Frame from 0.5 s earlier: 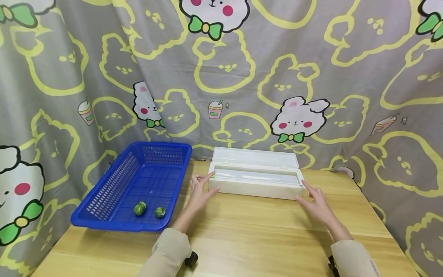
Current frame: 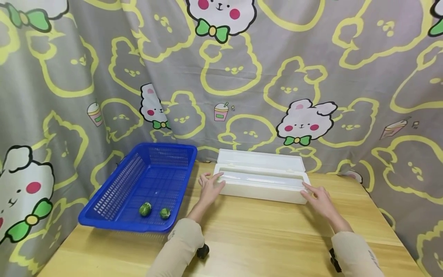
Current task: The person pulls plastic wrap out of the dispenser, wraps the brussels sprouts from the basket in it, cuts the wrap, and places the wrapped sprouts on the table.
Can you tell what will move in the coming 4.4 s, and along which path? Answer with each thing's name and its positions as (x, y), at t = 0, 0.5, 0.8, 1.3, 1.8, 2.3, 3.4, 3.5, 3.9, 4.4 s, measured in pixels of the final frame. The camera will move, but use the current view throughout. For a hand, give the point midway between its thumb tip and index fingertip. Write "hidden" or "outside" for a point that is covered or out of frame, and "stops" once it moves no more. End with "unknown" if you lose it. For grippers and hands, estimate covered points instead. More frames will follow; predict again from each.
clear plastic wrap: (262, 180) (262, 181) (262, 180) (264, 179) (263, 179) (264, 177) (266, 174) (267, 174) (267, 172) (268, 170)
left hand: (224, 178) (226, 180) (226, 177) (228, 175) (227, 172) (225, 170) (227, 164) (227, 163) (226, 161) (226, 158)
right hand: (305, 188) (303, 185) (302, 186) (303, 179) (303, 179) (305, 175) (310, 170) (310, 169) (313, 167) (314, 164)

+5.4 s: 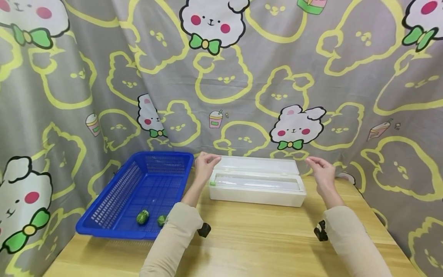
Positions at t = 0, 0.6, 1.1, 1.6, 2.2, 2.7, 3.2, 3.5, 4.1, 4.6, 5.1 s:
left hand: (220, 158) (220, 155) (220, 154) (220, 151) (221, 149) (221, 148) (221, 146) (221, 146) (222, 147) (219, 151) (220, 155)
right hand: (308, 158) (310, 155) (312, 152) (314, 150) (317, 147) (320, 146) (324, 146) (325, 146) (331, 147) (336, 151) (342, 156)

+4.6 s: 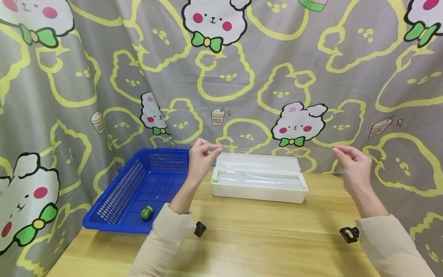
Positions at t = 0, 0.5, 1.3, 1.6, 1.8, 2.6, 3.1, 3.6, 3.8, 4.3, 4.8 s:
clear plastic wrap: (269, 163) (271, 165) (275, 172) (276, 177) (275, 182) (272, 204) (268, 217) (262, 222) stops
left hand: (222, 148) (222, 151) (224, 166) (224, 175) (223, 185) (224, 231) (221, 254) (217, 260) (216, 264) (219, 264) (215, 263)
right hand: (337, 148) (343, 152) (348, 168) (348, 175) (348, 187) (347, 222) unknown

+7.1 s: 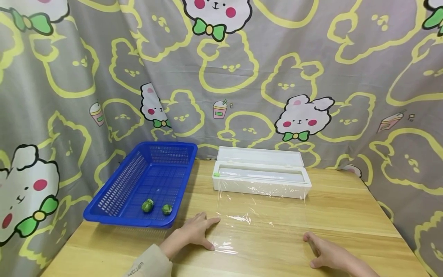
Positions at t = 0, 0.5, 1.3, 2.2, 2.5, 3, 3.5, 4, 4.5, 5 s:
left hand: (217, 237) (217, 237) (215, 237) (209, 232) (193, 212) (169, 197) (170, 206) (169, 211) (166, 214) (168, 203)

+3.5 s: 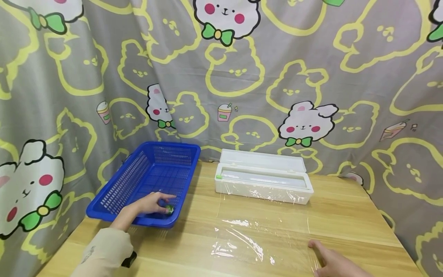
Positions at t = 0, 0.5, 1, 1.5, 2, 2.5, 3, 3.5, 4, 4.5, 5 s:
small green brussels sprout: (170, 209) (169, 209) (168, 210) (170, 201) (173, 187) (181, 183) (191, 187) (205, 194) (220, 201) (237, 215) (254, 230)
left hand: (172, 207) (171, 211) (169, 214) (171, 203) (172, 187) (182, 183) (192, 188) (206, 194) (222, 202) (239, 217) (258, 233)

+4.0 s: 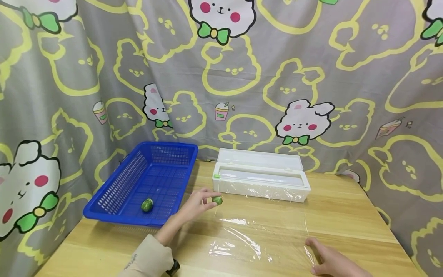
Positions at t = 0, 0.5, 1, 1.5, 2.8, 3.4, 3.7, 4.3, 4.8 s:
small green brussels sprout: (217, 200) (234, 214) (251, 228) (262, 235) (261, 240) stops
left hand: (219, 201) (237, 216) (255, 231) (265, 239) (258, 237) (218, 252) (215, 259) (217, 248) (218, 237)

